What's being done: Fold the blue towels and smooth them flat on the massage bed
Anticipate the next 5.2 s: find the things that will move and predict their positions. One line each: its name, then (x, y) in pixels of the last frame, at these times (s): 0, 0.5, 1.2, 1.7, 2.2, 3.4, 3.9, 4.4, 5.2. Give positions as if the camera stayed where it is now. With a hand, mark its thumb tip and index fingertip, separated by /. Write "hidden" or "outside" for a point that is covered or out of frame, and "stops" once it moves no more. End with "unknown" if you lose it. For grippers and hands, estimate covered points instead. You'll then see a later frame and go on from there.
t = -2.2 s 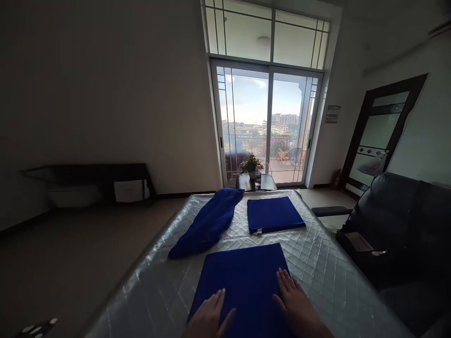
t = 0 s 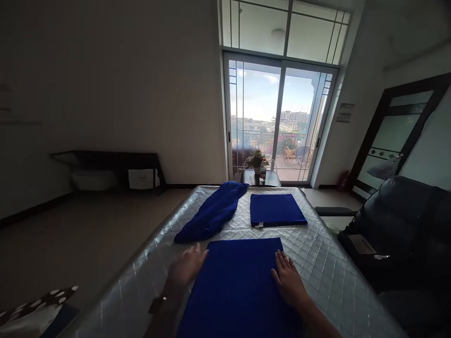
right hand: (272, 269)/(276, 253) (276, 270)/(274, 255) (269, 245)/(271, 234) (269, 250)/(270, 238) (268, 248)/(270, 237) (273, 245)/(271, 238) (270, 255)/(270, 240) (273, 250)/(270, 242) (270, 255)/(276, 241)

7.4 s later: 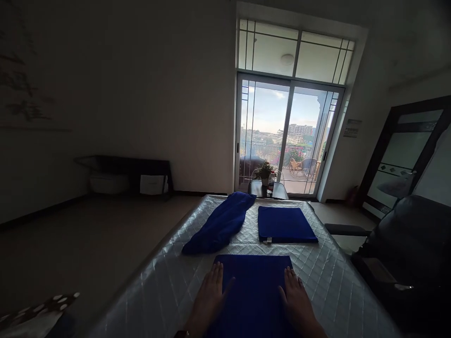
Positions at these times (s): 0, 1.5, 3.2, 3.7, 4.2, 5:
left hand: (231, 280)/(222, 265) (229, 320)/(227, 293) outside/(244, 322) unknown
right hand: (279, 287)/(282, 270) (288, 317)/(286, 294) outside/(287, 321) outside/(288, 325) (285, 330)/(288, 305) (286, 332)/(286, 306)

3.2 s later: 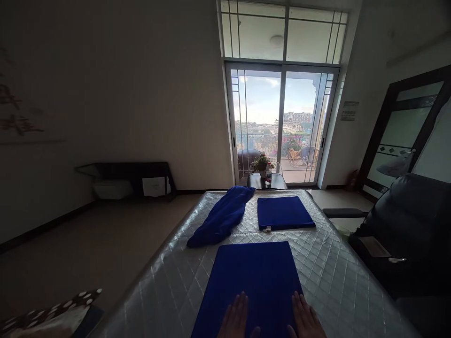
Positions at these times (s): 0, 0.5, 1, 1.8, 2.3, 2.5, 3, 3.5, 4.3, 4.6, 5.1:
right hand: (286, 323)/(286, 297) (288, 324)/(287, 300) (283, 304)/(286, 284) (284, 306)/(285, 285) (281, 290)/(283, 272) (277, 267)/(281, 253) stops

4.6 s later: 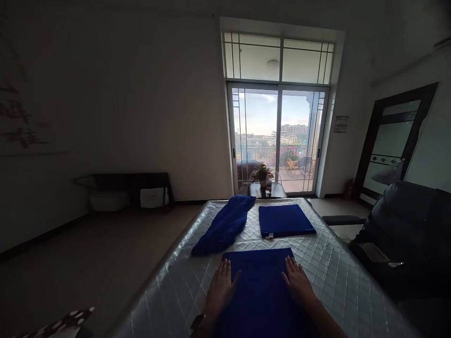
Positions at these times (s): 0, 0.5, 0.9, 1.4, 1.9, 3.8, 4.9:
right hand: (283, 272)/(285, 259) (282, 272)/(286, 259) (283, 260)/(284, 249) stops

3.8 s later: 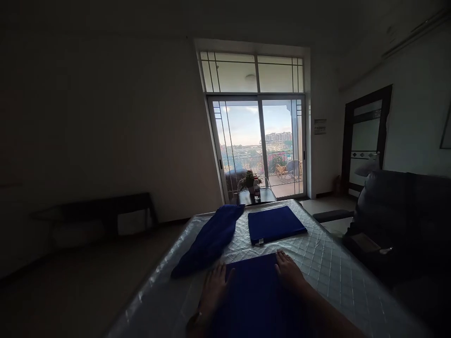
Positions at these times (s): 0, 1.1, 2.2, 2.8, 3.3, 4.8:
blue towel: (255, 303) (255, 303) (255, 303) (250, 310) (247, 312) (231, 331)
right hand: (276, 266)/(275, 252) (277, 263)/(278, 252) (277, 253)/(275, 248) (282, 247)/(278, 247) (279, 243)/(280, 242) (288, 237)/(286, 232)

